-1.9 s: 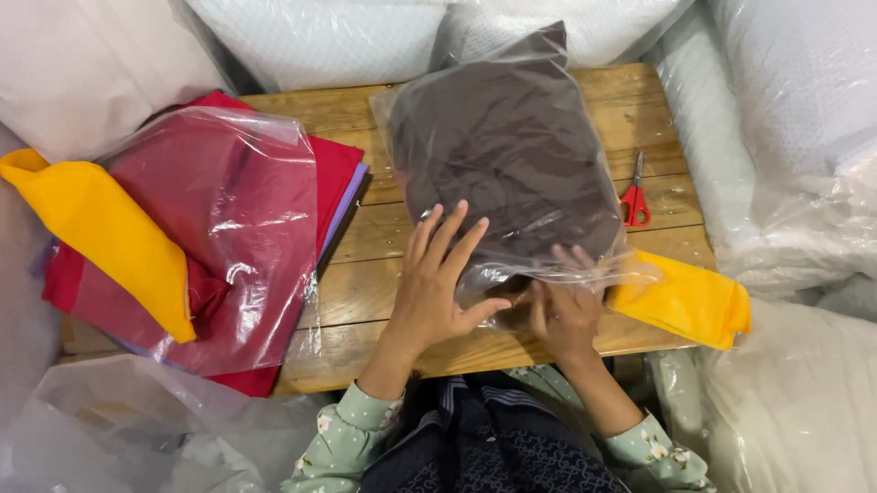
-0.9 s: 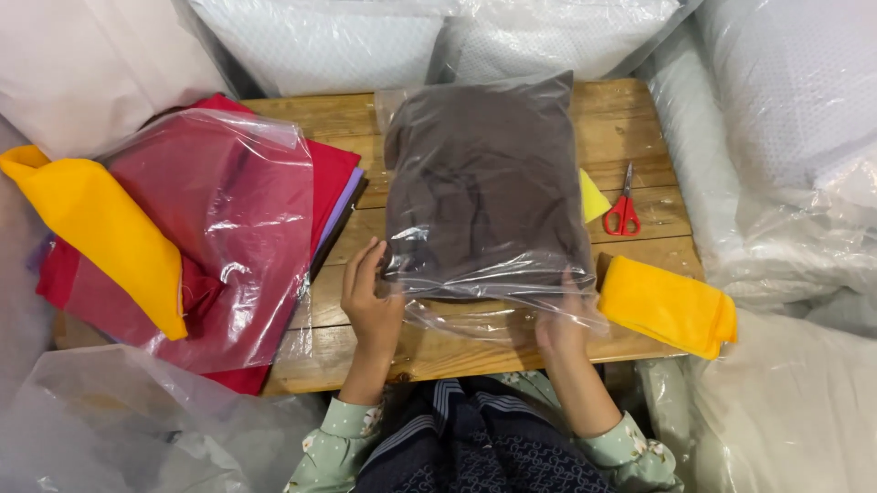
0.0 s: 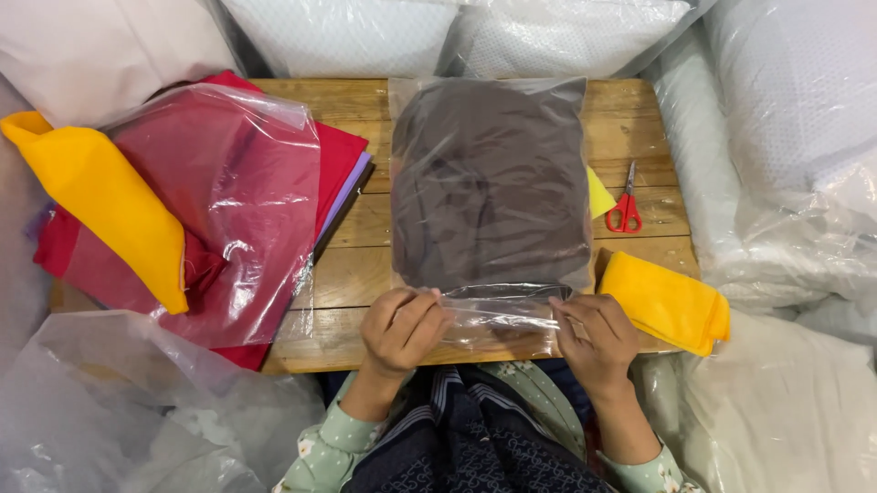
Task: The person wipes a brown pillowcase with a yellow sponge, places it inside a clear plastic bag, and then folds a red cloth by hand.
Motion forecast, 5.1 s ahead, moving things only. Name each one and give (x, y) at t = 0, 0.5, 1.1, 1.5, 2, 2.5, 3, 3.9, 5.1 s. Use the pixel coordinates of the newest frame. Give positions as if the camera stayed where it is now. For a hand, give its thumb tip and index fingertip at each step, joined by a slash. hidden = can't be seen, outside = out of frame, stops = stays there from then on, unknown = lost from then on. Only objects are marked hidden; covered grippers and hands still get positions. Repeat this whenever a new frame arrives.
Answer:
brown pillow in clear plastic bag: (491, 194) (482, 195) (473, 225) (471, 237) (472, 224) (468, 234) (466, 236) (467, 241) (466, 250)
left hand: (447, 301)/(443, 308) (364, 308)/(365, 308) (466, 136)/(457, 86) (470, 158)/(458, 121) (470, 158)/(456, 125) (473, 160)/(449, 127) (473, 210)/(452, 166) (469, 205)/(452, 166) (385, 257)/(350, 225)
right hand: (557, 297)/(555, 304) (606, 317)/(600, 317) (500, 107)/(504, 78) (473, 144)/(486, 119) (471, 147)/(483, 126) (472, 151)/(482, 128) (475, 206)/(491, 174) (477, 203)/(488, 172) (541, 255)/(569, 225)

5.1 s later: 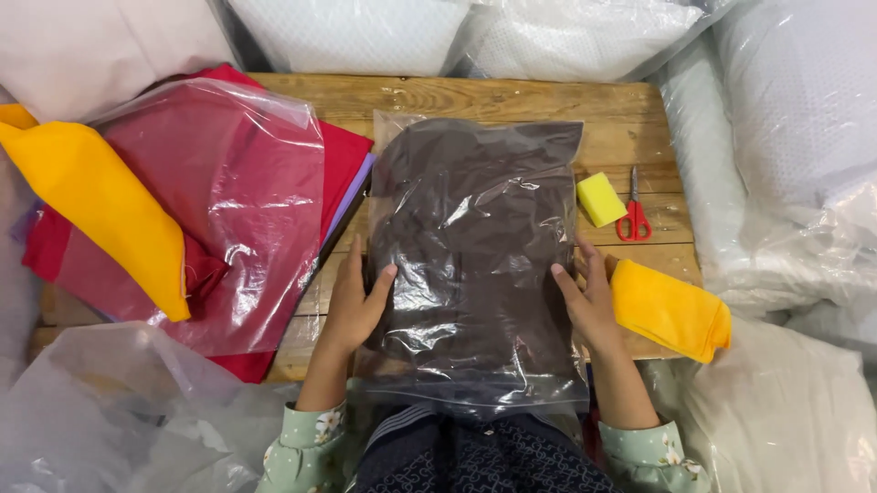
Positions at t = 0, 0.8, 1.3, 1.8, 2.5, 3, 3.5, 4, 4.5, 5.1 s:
brown pillow in clear plastic bag: (476, 260) (435, 117) (483, 166) (485, 203) (473, 201) (470, 218) (474, 218) (474, 210) (474, 215) (480, 215)
left hand: (395, 268)/(357, 233) (488, 219)/(520, 126) (444, 157)/(409, 104) (470, 170)/(433, 95) (453, 131)/(440, 101) (452, 129)/(437, 105) (476, 154)/(450, 111) (486, 214)/(467, 174) (483, 227)/(472, 193) (481, 352)/(474, 289)
right hand: (551, 266)/(578, 234) (523, 273)/(546, 226) (564, 236)/(597, 188) (509, 107)/(517, 75) (461, 134)/(468, 102) (460, 134)/(467, 105) (488, 197)/(492, 163) (479, 202)/(486, 164) (488, 216)/(497, 173) (477, 294)/(481, 247)

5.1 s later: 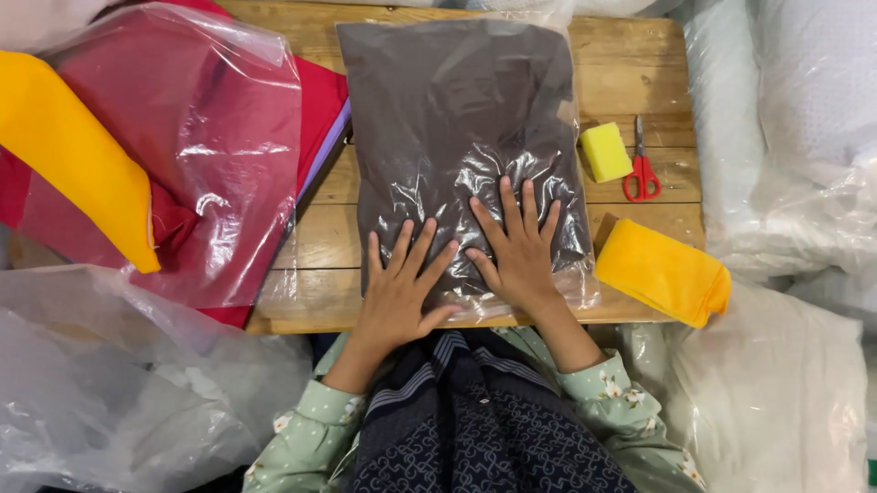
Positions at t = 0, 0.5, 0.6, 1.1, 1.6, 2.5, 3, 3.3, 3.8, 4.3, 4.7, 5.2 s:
brown pillow in clear plastic bag: (470, 164) (464, 169) (463, 165) (458, 130) (455, 88) (450, 72) (451, 71) (453, 76) (453, 71) (452, 73) (455, 78) (457, 83)
left hand: (465, 310)/(459, 244) (378, 333)/(383, 328) (374, 323)/(382, 319) (413, 180)/(410, 174) (402, 123)/(398, 106) (420, 165)/(414, 149) (422, 162)/(420, 150) (428, 163)/(428, 149) (424, 151)/(426, 125) (421, 145)/(417, 107) (408, 127)/(393, 89) (394, 118)/(373, 86)
right hand: (464, 250)/(470, 200) (446, 340)/(442, 277) (434, 359)/(426, 307) (487, 214)/(481, 207) (453, 171)/(451, 163) (443, 187)/(448, 185) (448, 188)/(453, 188) (443, 184)/(444, 180) (446, 175)/(453, 184) (449, 174)/(453, 181) (445, 171)/(449, 175) (441, 167)/(444, 173)

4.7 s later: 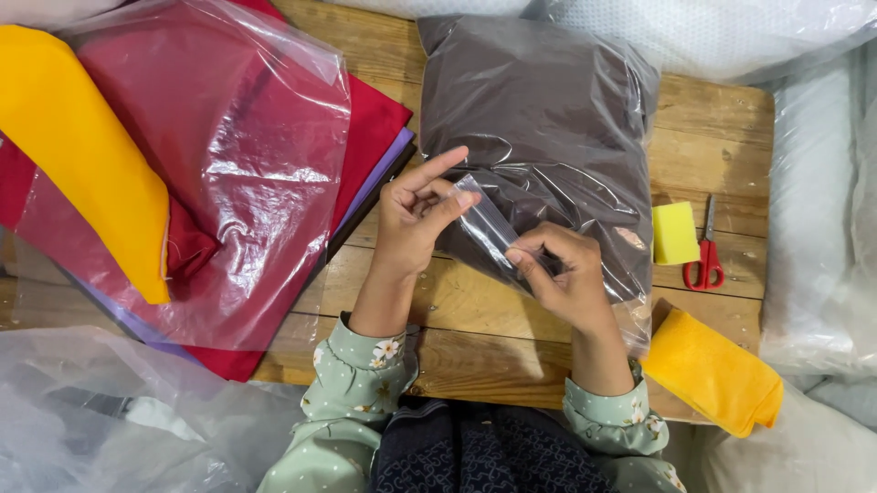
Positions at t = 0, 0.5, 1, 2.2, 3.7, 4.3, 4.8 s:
left hand: (473, 195)/(461, 148) (457, 180)/(438, 138) (515, 250)/(502, 177) (496, 231)/(484, 181) (506, 234)/(513, 229) (511, 246)/(510, 245) (518, 253)/(522, 249)
right hand: (506, 249)/(509, 254) (502, 245)/(504, 252) (503, 252)/(508, 248) (521, 249)/(516, 259) (565, 253)/(558, 250) (548, 258)/(546, 253) (539, 259)/(540, 251)

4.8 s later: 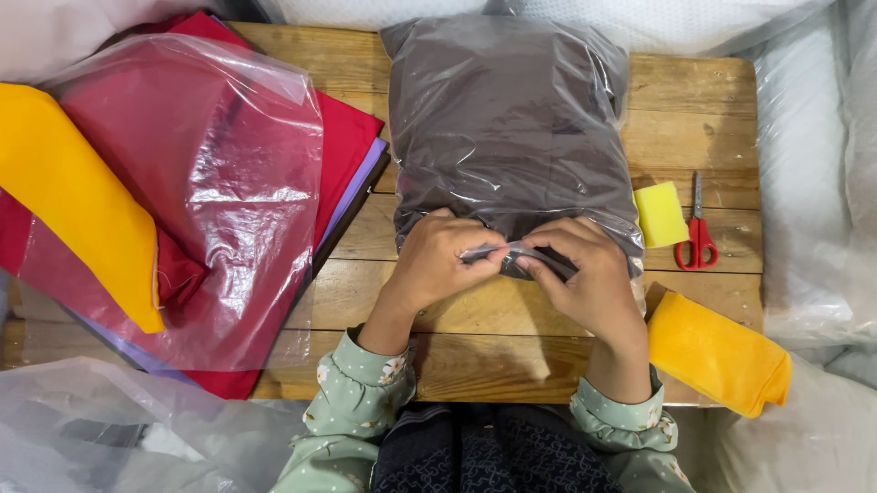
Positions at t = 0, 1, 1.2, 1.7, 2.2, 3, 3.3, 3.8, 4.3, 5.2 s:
brown pillow in clear plastic bag: (511, 147) (493, 153) (485, 165) (476, 274) (475, 311) (486, 311) (495, 307) (493, 294) (496, 284) (479, 239)
left hand: (501, 255)/(505, 250) (465, 237)/(459, 234) (495, 274)/(494, 266) (505, 352)/(502, 364) (518, 395)/(516, 400) (543, 385)/(533, 388) (536, 387)/(529, 392) (529, 382)/(513, 382) (537, 407)/(527, 397) (477, 129)/(454, 80)
right hand: (522, 259)/(522, 251) (539, 263)/(541, 265) (548, 280)/(554, 286) (541, 353)/(540, 355) (537, 383)/(537, 382) (603, 381)/(601, 379) (620, 395)/(625, 397) (638, 395)/(640, 399) (634, 390)/(658, 388) (486, 150)/(492, 102)

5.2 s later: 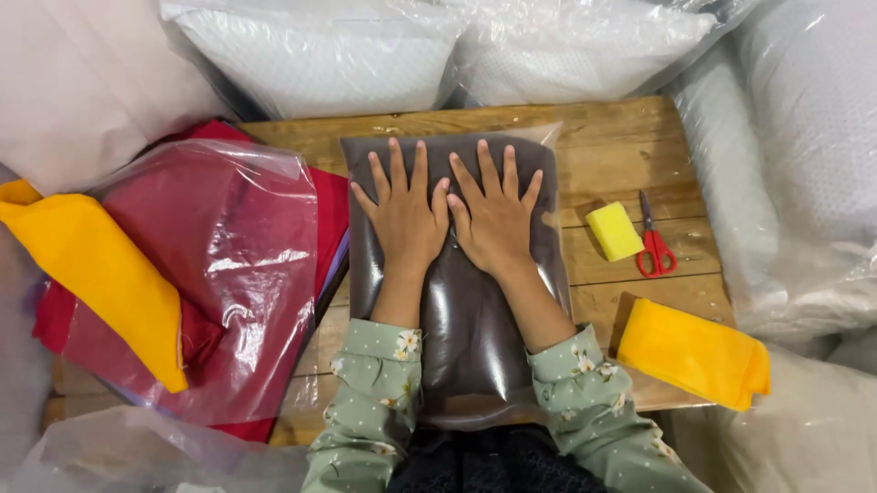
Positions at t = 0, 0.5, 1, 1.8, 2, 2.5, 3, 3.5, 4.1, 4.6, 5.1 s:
brown pillow in clear plastic bag: (459, 274) (455, 264) (451, 271) (607, 353) (856, 473) outside (842, 441) (842, 441) hidden hidden hidden
red cloth: (206, 274) (206, 274) (206, 274) (206, 274) (206, 274) (206, 274) (206, 274) (206, 274) (206, 274) (214, 277) (230, 177)
left hand: (445, 182)/(420, 146) (447, 174)/(422, 140) (383, 250)/(340, 223) (521, 341)/(491, 277) (651, 446)/(652, 357) outside (468, 353)/(481, 317) (368, 219)/(335, 192) (371, 241)/(333, 186) (356, 230)/(310, 178) (322, 235)/(267, 185)
right hand: (453, 198)/(453, 159) (454, 191)/(454, 151) (528, 261)/(560, 227) (724, 421)/(763, 378) outside outside (854, 401)/(874, 362) (448, 262)/(430, 230) (363, 203)/(376, 202) (370, 189)/(367, 199) (414, 101)/(424, 113)

